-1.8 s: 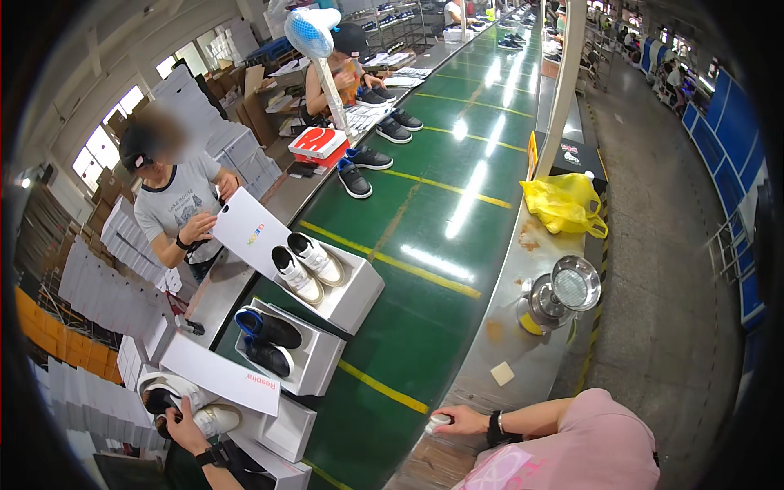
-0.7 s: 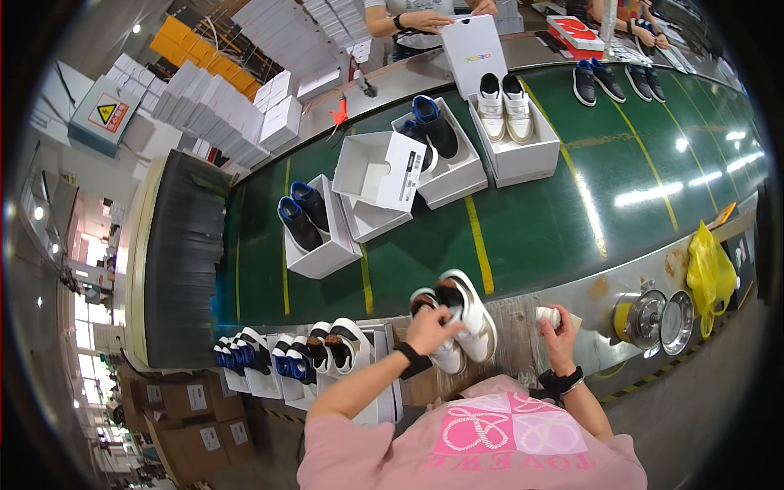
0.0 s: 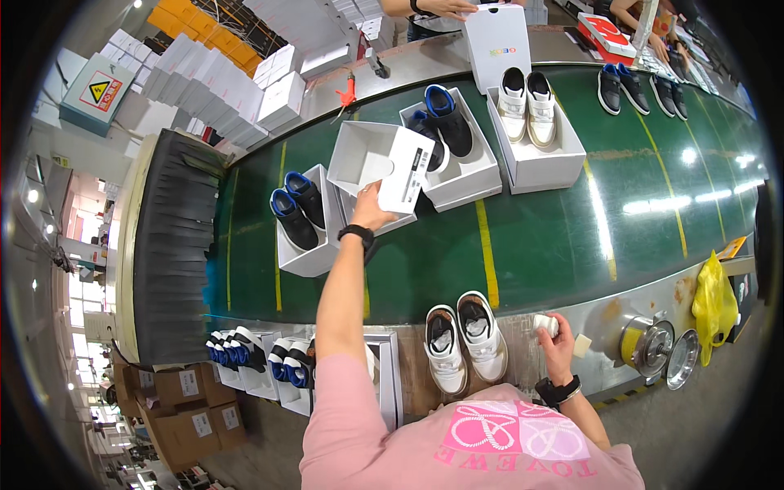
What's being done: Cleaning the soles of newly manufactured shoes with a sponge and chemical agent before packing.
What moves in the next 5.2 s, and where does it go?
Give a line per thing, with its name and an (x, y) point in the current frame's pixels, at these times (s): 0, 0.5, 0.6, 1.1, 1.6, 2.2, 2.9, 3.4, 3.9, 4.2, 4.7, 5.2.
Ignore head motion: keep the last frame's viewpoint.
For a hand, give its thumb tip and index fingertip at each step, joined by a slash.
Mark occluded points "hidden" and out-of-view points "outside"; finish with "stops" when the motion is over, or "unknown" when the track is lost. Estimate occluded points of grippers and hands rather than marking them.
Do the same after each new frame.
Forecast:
pair of white sneakers: (466, 343) (466, 343) (466, 343) (466, 343) (472, 345) (471, 340) (475, 326) hidden hidden hidden hidden hidden
small white cleaning sponge: (545, 325) (537, 323) (538, 324) (539, 322) (581, 321) (681, 355) (683, 351) (546, 375) (506, 378) (519, 330) (525, 324) (530, 402)
white shoebox: (377, 169) (335, 129) (334, 150) (357, 189) (355, 205) stops
left hand: (394, 217)/(381, 184) (364, 128)/(347, 137) (352, 106)/(342, 111) (376, 175)/(358, 155) (448, 320)/(474, 306) (464, 317)/(465, 315) (462, 340)/(478, 335) unknown
right hand: (539, 329)/(546, 314) (532, 328)/(540, 312) (533, 328)/(541, 312) (533, 327)/(541, 312) (572, 327)/(584, 311) (679, 357)/(691, 347) (682, 350)/(692, 341) (546, 383)/(552, 366) (510, 378)/(508, 363) (515, 341)/(516, 326) (520, 332)/(526, 313) (524, 407)/(531, 388)

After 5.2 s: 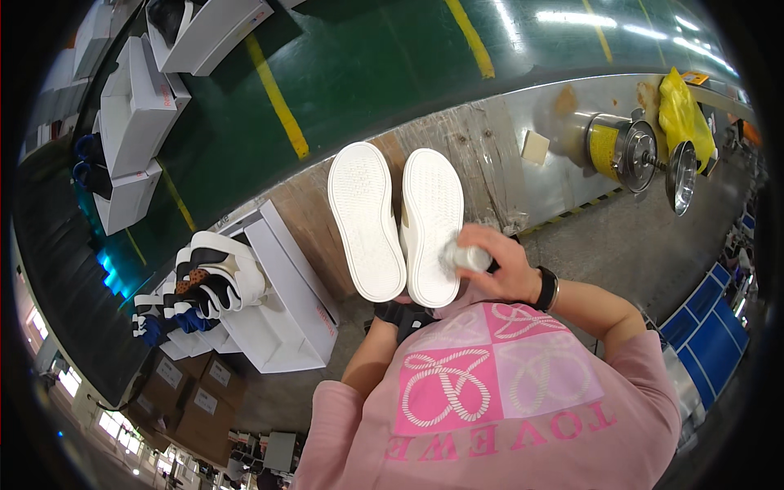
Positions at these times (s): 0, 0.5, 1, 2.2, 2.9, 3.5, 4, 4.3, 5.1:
pair of white sneakers: hidden hidden (405, 215) (438, 233) (437, 218) (433, 232) stops
small white cleaning sponge: (469, 257) (421, 216) (462, 291) (413, 157) (391, 302) (378, 228) (397, 226) (404, 273) (386, 137)
right hand: (463, 266)/(464, 237) (419, 238)/(410, 213) (468, 303)/(449, 291) (410, 180)/(399, 150) (409, 307)/(378, 304) (391, 242)/(371, 222) (407, 234)/(389, 214) (427, 259)/(399, 248) (384, 156)/(382, 132)

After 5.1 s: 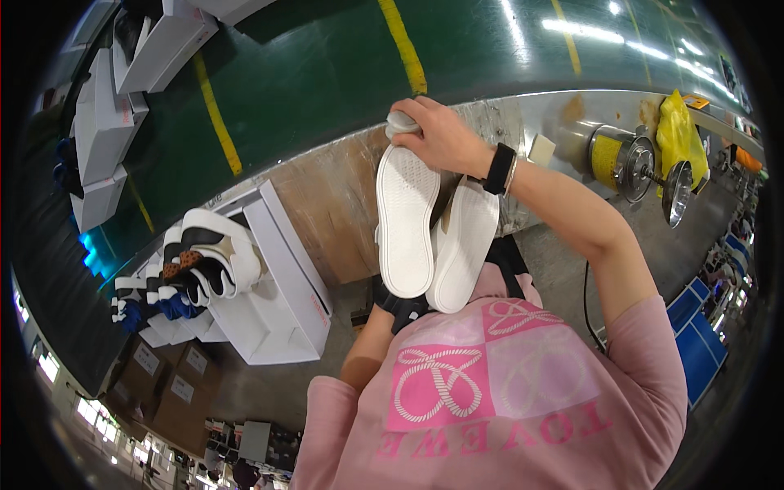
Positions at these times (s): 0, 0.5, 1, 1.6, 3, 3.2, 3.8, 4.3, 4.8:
pair of white sneakers: (435, 224) (431, 215) (426, 215) (416, 219) (421, 208) (405, 200) (67, 117) (51, 168) (69, 136)
small white cleaning sponge: (402, 124) (416, 297) (445, 296) (497, 231) (490, 145) (480, 143) (487, 143) (506, 156) (515, 159)
left hand: (418, 239)/(416, 217) (425, 227)/(420, 206) (401, 228)/(405, 210) (399, 232)/(412, 217) (373, 221)/(404, 209) (365, 218)/(392, 207) (57, 185)/(55, 187) (38, 176)/(38, 173) (68, 155)/(62, 151)
right hand: (398, 143)/(398, 118) (431, 297)/(407, 295) (452, 294)/(437, 281) (489, 242)/(497, 219) (490, 145)/(484, 133) (486, 144)/(477, 136) (492, 142)/(484, 135) (515, 149)/(508, 145) (526, 148)/(519, 150)

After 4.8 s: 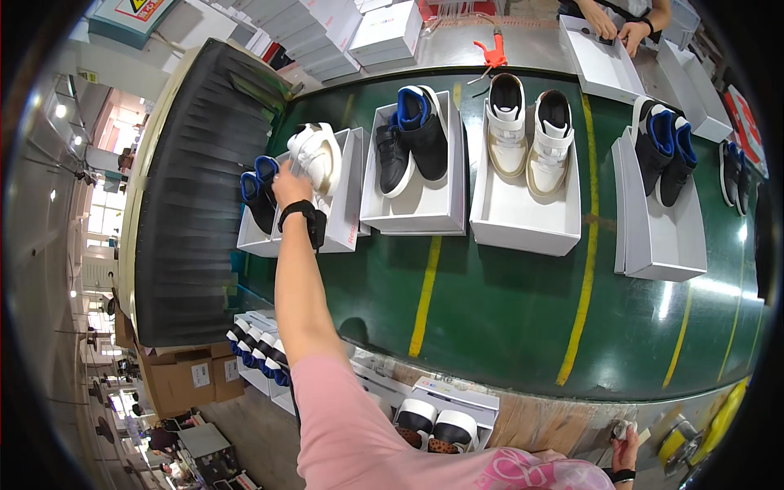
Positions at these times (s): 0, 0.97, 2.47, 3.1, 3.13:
pair of white sneakers: (316, 159) (300, 161) stops
pair of black sneakers with blue lining: (412, 138) (517, 160) (674, 208) (585, 437) (587, 438)
white shoebox: (415, 175) (510, 194) (654, 259) stops
left hand: (299, 171)/(294, 159) (473, 229)/(477, 187) (657, 208)/(660, 181) (557, 438)/(554, 437) (557, 442)/(554, 441)
right hand: (633, 426)/(627, 424) (624, 429)/(622, 426) (615, 416)/(610, 414) unknown

